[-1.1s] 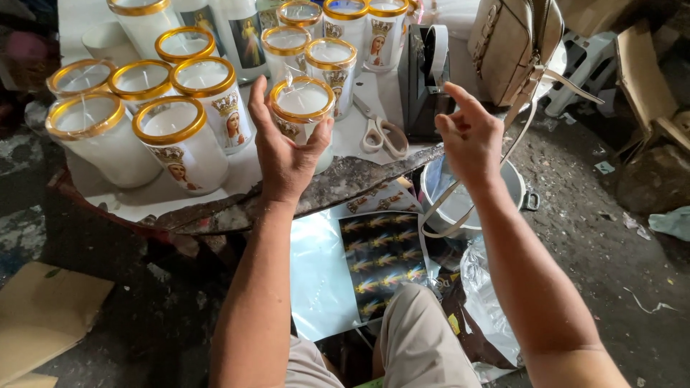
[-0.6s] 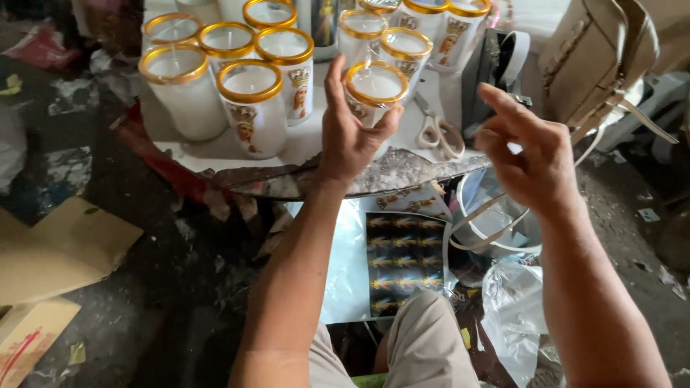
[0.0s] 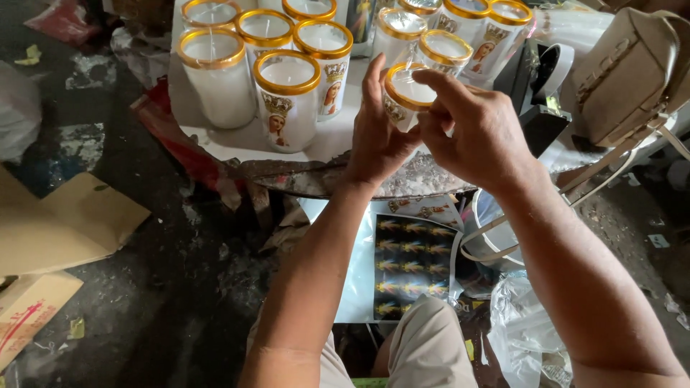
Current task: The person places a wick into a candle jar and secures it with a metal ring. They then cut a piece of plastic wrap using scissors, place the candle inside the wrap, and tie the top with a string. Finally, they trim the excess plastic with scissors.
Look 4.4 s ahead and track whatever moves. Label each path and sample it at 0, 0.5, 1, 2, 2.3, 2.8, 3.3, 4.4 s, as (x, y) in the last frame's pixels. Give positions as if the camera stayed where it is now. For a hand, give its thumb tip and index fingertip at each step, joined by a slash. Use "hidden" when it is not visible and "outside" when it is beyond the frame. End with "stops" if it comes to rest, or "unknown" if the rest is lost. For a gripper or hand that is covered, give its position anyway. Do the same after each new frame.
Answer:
white candle jar with gold rim: (411, 102) (411, 101) (417, 105) (422, 125) (420, 124) (421, 124) (426, 120) (423, 106)
left hand: (438, 118)/(380, 57) (437, 122)/(380, 58) (438, 122)/(388, 59) (412, 130)/(383, 58) (444, 133)/(403, 43) (461, 132)/(447, 78) (446, 132)/(459, 80) (451, 112)/(398, 54)
right hand: (426, 111)/(417, 79) (416, 117)/(427, 89) (449, 113)/(471, 104) (448, 144)/(452, 130) (461, 69)/(474, 109) (458, 97)/(461, 116) (460, 120)/(455, 137) (578, 99)/(579, 97)

